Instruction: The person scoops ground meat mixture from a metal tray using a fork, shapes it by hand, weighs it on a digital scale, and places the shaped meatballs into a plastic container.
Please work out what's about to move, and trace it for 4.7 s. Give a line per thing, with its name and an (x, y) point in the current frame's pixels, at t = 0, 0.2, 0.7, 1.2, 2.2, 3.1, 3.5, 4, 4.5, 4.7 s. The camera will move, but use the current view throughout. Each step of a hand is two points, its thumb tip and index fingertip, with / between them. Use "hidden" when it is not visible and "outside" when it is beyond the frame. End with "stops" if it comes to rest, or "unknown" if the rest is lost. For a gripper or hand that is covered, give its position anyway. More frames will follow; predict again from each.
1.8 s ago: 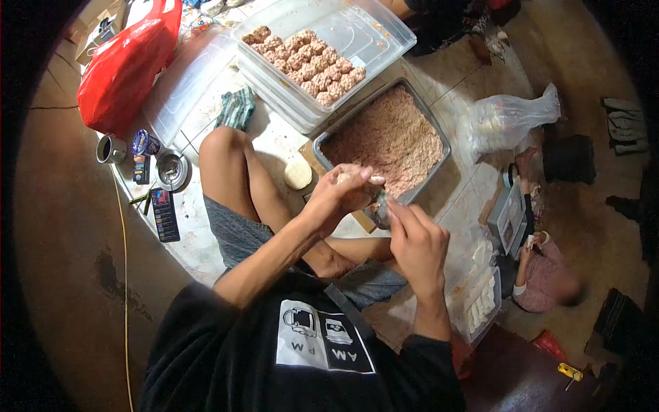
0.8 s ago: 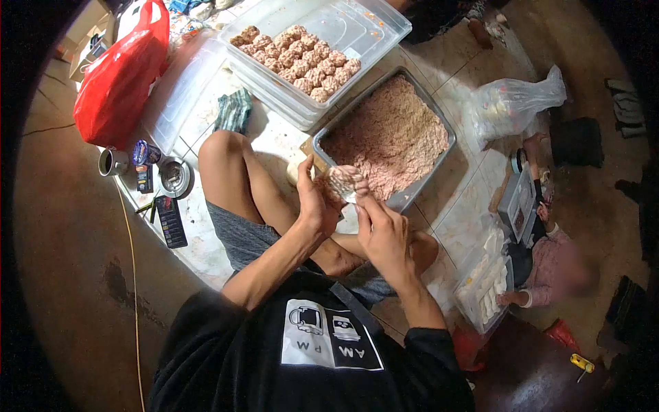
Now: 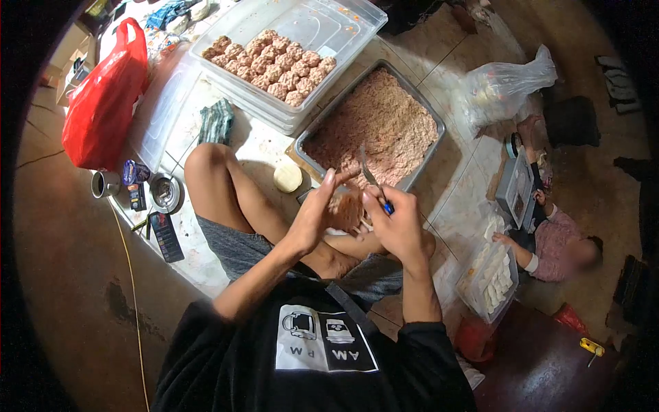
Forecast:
blue-handled metal fork: (376, 185) (382, 193) (373, 189) (365, 185) (386, 200) (354, 221) (363, 223) (374, 225) (388, 216) (371, 243)
meat dumpling in round wrapper: (346, 209) (297, 229) (287, 204) (311, 186) (313, 189) (316, 201) (327, 209) (322, 178) (332, 187) (336, 199)
left hand: (322, 169)/(358, 177) (304, 170)/(332, 211) (275, 156)/(298, 189) (285, 147)/(313, 167) (288, 162)/(325, 170) (336, 212)/(329, 196) (339, 221)/(326, 200) (363, 206)/(334, 166) (366, 207)/(345, 191) (374, 219)/(353, 193)
right hand: (364, 195)/(367, 201) (366, 197)/(368, 203) (330, 149)/(332, 149) (374, 188)/(371, 176) (381, 202)/(385, 193) (362, 203)/(359, 204) (344, 222)/(341, 217) (387, 224)/(384, 209) (389, 221)/(386, 222) (369, 235)/(369, 236)

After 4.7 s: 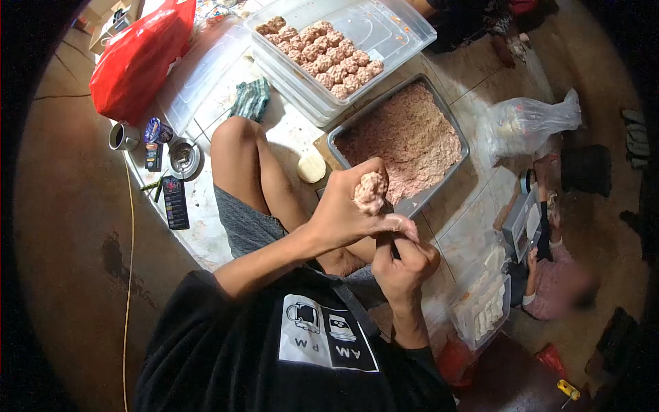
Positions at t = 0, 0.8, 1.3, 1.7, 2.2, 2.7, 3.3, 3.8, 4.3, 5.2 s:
blue-handled metal fork: (392, 243) (418, 212) (411, 213) (413, 212) (469, 207) (473, 219) (433, 198) (416, 201) (416, 188) (412, 169)
meat dumpling in round wrapper: (371, 193) (372, 188) (377, 188) (372, 184) (373, 195) (372, 194) (336, 215) (333, 177) (332, 193) (334, 190)
left hand: (403, 218)/(388, 191) (385, 194)/(382, 180) (374, 193)/(376, 180) (399, 200)/(383, 183) (392, 212)/(378, 195) (382, 218)/(374, 193) (366, 213)/(345, 207) (350, 189)/(342, 176) (331, 204)/(339, 196) (331, 207)/(342, 191)
right hand: (392, 235)/(392, 236) (426, 212)/(425, 212) (413, 220)/(413, 222) (424, 219)/(419, 226) (476, 218)/(469, 216) (477, 222)/(476, 217) (424, 188)/(425, 193) (405, 200)/(406, 201) (404, 191)/(404, 191) (394, 162)/(398, 162)

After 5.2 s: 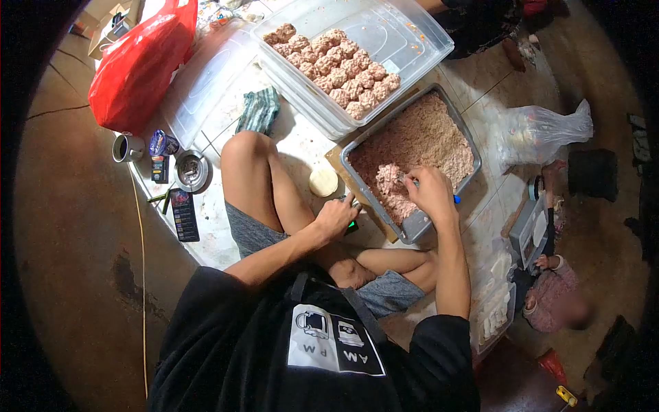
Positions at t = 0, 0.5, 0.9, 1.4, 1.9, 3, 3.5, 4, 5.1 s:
blue-handled metal fork: (426, 187) (402, 184) (395, 171) (419, 191) (430, 227) (384, 224) (389, 221) (383, 233) (387, 218)
meat dumpling in round wrapper: hidden hidden hidden hidden (360, 179) (351, 196) (349, 196) (354, 226) (349, 201)
left hand: (343, 221)/(354, 204) (333, 186)/(327, 178) (328, 187)/(327, 181) (328, 176)/(327, 171) (346, 148)/(379, 162) (316, 162)/(361, 182) (317, 163)/(367, 186) (358, 175)/(375, 230) (332, 155)/(371, 190)
right hand: (408, 180)/(412, 180) (384, 181)/(389, 182) (365, 166)/(373, 166) (414, 191)/(418, 185) (423, 225)/(430, 215) (386, 231)/(389, 227) (382, 228)/(387, 228) (383, 234)/(387, 233) (388, 222)/(397, 221)

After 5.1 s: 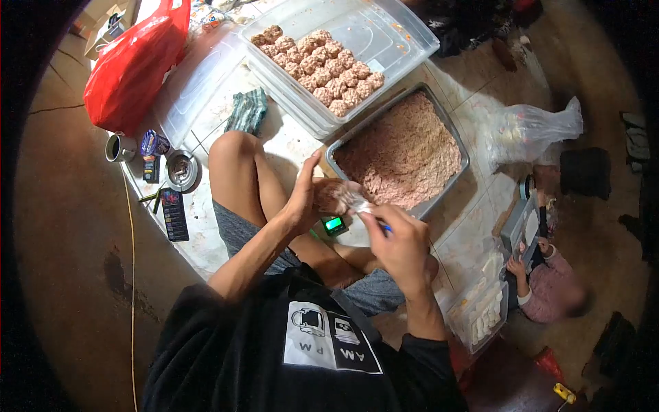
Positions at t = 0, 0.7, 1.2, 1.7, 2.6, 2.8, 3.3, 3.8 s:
blue-handled metal fork: (370, 212) (399, 187) (397, 237) (418, 239) (427, 243) (393, 242) (451, 254) (416, 252)
meat dumpling in round wrapper: (333, 197) (369, 214) (377, 223) (371, 220) (354, 218) (364, 208) (354, 203) (361, 215)
left hand: (315, 151)/(355, 186) (379, 225)/(372, 210) (380, 237)/(386, 212) (393, 240)/(375, 210) (386, 230)/(369, 207) (395, 232)/(373, 212) (389, 246)/(374, 200) (375, 221)/(366, 208)
right hand: (371, 216)/(379, 215) (400, 208)/(396, 214) (399, 238)/(395, 232) (418, 248)/(417, 246) (423, 256)/(420, 256) (392, 255)/(394, 253) (448, 259)/(446, 259) (415, 249)/(418, 247)

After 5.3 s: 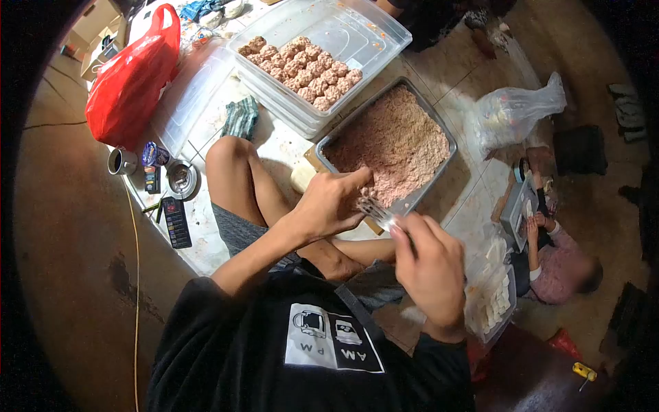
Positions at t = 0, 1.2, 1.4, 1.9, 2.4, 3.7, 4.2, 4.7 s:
blue-handled metal fork: (390, 222) (396, 194) (396, 194) (396, 194) (396, 194) (396, 194) (396, 194) (406, 179)
meat dumpling in round wrapper: hidden hidden hidden (299, 37) hidden (266, 35) stops
meat dumpling in round wrapper: (366, 193) (304, 148) (263, 183) (270, 161) (278, 136) (281, 33) (276, 42) (276, 42)
left hand: (359, 214)/(362, 189) (338, 161)/(319, 149) (304, 162)/(271, 172) (288, 134)/(271, 147) (292, 125)/(277, 120) (313, 189)/(308, 175) (311, 183)/(311, 180) (307, 147)/(313, 153)
right hand: (395, 229)/(398, 220) (318, 221)/(318, 202) (321, 212)/(319, 200) (286, 37)/(290, 28) (254, 34)/(272, 34) (262, 8)/(270, 26) (395, 129)/(405, 124) (413, 186)/(413, 186)

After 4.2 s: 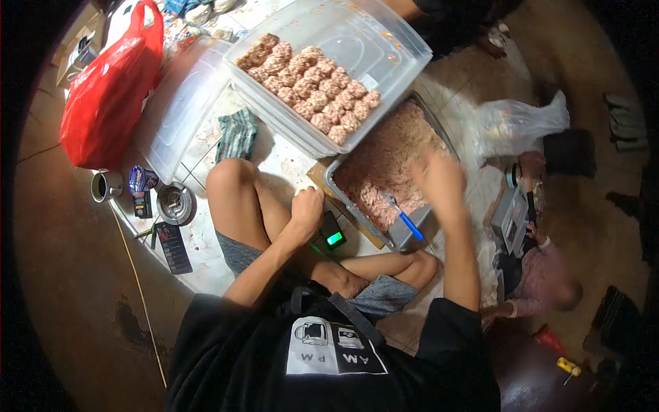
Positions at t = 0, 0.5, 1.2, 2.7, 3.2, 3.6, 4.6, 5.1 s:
blue-handled metal fork: (402, 214) (413, 202) (373, 205) (381, 198) (393, 226) (373, 229) (396, 193) (367, 233)
meat dumpling in round wrapper: hidden (321, 192) (332, 200) (332, 205) (350, 204) (337, 208) (308, 194) (346, 211)
left hand: (315, 204)/(315, 200) (320, 179)/(325, 184) (335, 186)/(343, 193) (325, 181)/(344, 192) (368, 196)/(365, 188) (305, 180)/(349, 191) (286, 173)/(321, 174) (312, 181)/(360, 195)
right hand: (414, 163)/(422, 157) (419, 209)/(419, 209) (383, 211)/(374, 205) (382, 204)/(376, 196) (400, 238)/(398, 226) (382, 239)/(379, 228) (399, 197)/(396, 191) (376, 244)/(373, 235)

